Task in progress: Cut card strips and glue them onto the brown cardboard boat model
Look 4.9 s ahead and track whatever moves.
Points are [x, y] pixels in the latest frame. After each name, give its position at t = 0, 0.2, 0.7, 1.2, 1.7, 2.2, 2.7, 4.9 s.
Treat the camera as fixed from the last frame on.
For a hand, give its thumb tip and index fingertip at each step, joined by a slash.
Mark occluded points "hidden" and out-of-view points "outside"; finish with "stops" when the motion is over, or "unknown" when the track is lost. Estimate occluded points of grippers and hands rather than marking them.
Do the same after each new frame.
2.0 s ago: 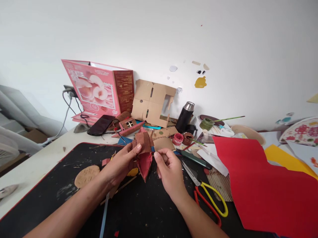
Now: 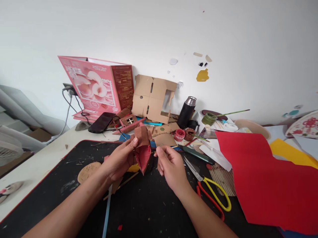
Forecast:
left hand: [143, 139]/[147, 138] [142, 138]/[146, 139] [145, 140]/[144, 135] [151, 147]/[140, 134] stops
right hand: [157, 146]/[156, 158] [157, 146]/[156, 155] [151, 151]/[155, 151] [149, 154]/[153, 150] [150, 156]/[153, 151] [150, 155]/[153, 151] [148, 154]/[152, 152] [153, 151]/[154, 153]

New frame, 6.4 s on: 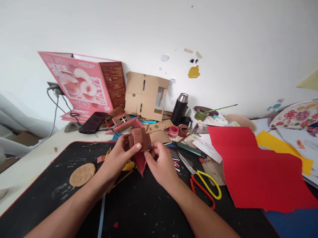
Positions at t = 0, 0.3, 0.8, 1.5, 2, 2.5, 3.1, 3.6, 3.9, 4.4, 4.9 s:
brown cardboard boat model: [140, 145] [138, 146] [137, 144] [136, 145] [139, 149] [146, 148] [150, 141] [143, 151] [144, 153] [142, 144] [137, 141]
left hand: [142, 141]/[136, 135] [142, 140]/[138, 137] [138, 137]/[139, 136] [133, 134]/[141, 133] [135, 136]/[146, 137] [125, 133]/[135, 137] [145, 157]/[139, 143] [141, 133]/[151, 138] [145, 138]/[153, 140] [138, 137]/[143, 136] [137, 136]/[137, 135]
right hand: [145, 152]/[148, 150] [143, 152]/[147, 149] [147, 147]/[149, 150] [149, 143]/[151, 149] [158, 137]/[152, 148] [166, 133]/[160, 149] [169, 132]/[161, 144] [165, 137]/[154, 145] [165, 136]/[153, 148] [161, 135]/[154, 139] [149, 144]/[150, 144]

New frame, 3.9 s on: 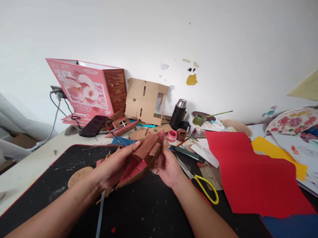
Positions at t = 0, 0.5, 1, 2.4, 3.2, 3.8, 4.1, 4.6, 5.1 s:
brown cardboard boat model: [143, 156] [142, 148] [137, 144] [140, 146] [141, 146] [139, 148] stops
left hand: [144, 142]/[152, 144] [138, 141]/[142, 139] [137, 140]/[137, 139] [143, 145]/[142, 142] [143, 144]/[142, 142] [137, 142]/[142, 141] stops
right hand: [164, 140]/[152, 152] [160, 139]/[153, 143] [148, 147]/[149, 147] [145, 154]/[149, 153] [145, 153]/[150, 153] [149, 146]/[150, 150] [148, 147]/[150, 150] stops

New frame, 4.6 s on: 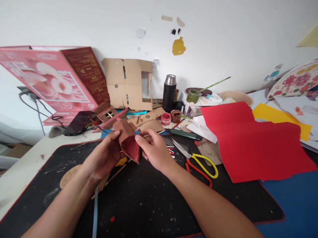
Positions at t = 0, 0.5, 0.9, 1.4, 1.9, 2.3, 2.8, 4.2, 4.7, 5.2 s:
brown cardboard boat model: [127, 139] [127, 138] [127, 139] [126, 139] [127, 139] [127, 139] [127, 139] [127, 139] [121, 135] [116, 131]
thin brown stick: [143, 136] [142, 136] [142, 135] [142, 135] [142, 135] [142, 135] [141, 135] [138, 135] [127, 140] [123, 141]
left hand: [123, 132]/[129, 130] [123, 132]/[129, 131] [123, 132]/[129, 130] [122, 132]/[128, 130] [123, 132]/[129, 130] [123, 132]/[129, 130] [123, 132]/[129, 130] [122, 131]/[129, 129] [116, 128]/[122, 125] [111, 126]/[117, 120]
right hand: [133, 135]/[139, 138] [133, 136]/[138, 138] [133, 136]/[139, 138] [133, 134]/[139, 138] [134, 136]/[139, 138] [133, 135]/[139, 138] [133, 136]/[139, 138] [134, 134]/[140, 137] [137, 130]/[143, 136] [135, 131]/[141, 138]

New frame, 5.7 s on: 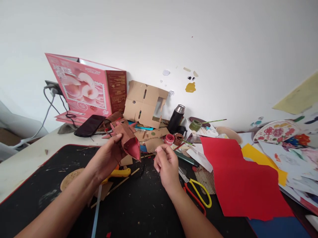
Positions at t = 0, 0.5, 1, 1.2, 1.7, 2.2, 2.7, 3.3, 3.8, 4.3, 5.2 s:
brown cardboard boat model: [127, 139] [126, 137] [127, 138] [129, 140] [132, 142] [133, 144] [134, 145] [134, 146] [135, 147] [135, 149] [133, 147]
thin brown stick: [148, 156] [143, 156] [156, 153] stops
left hand: [125, 134]/[129, 127] [123, 134]/[127, 127] [125, 134]/[129, 128] [128, 136]/[132, 129] [132, 137]/[135, 130] [131, 138]/[136, 133] stops
right hand: [157, 145]/[157, 153] [154, 144]/[154, 153] [169, 158]/[170, 163] [171, 169]/[171, 172] [168, 173]/[167, 172] [167, 175]/[167, 176] [167, 175]/[167, 177] [167, 177]/[167, 179] [165, 174]/[164, 175] [163, 171]/[163, 171] [162, 171]/[161, 172]

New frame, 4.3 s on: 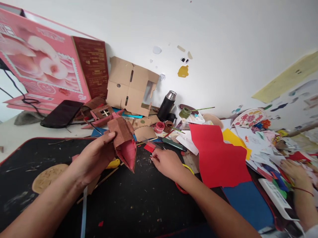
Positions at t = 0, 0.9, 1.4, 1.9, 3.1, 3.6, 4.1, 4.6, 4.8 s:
brown cardboard boat model: [124, 141] [121, 138] [125, 143] [126, 145] [131, 146] [142, 152] [141, 150] [147, 159] [147, 159]
small red card strip: [153, 155] [151, 157] [147, 153] [141, 146] [156, 141] [162, 142] [163, 140] [159, 144] [159, 145]
left hand: [121, 131]/[127, 123] [118, 129]/[125, 123] [121, 132]/[128, 129] [120, 134]/[127, 131] [131, 140]/[131, 137] [144, 149]/[139, 137] [145, 147]/[138, 134] [156, 147]/[154, 141] [161, 148]/[158, 146]
right hand: [153, 158]/[153, 158] [153, 158]/[152, 159] [146, 146]/[148, 148] [142, 137]/[145, 144] [158, 136]/[158, 139] [165, 134]/[164, 136] [166, 133]/[166, 137] [161, 137]/[160, 140] [162, 138]/[160, 139]

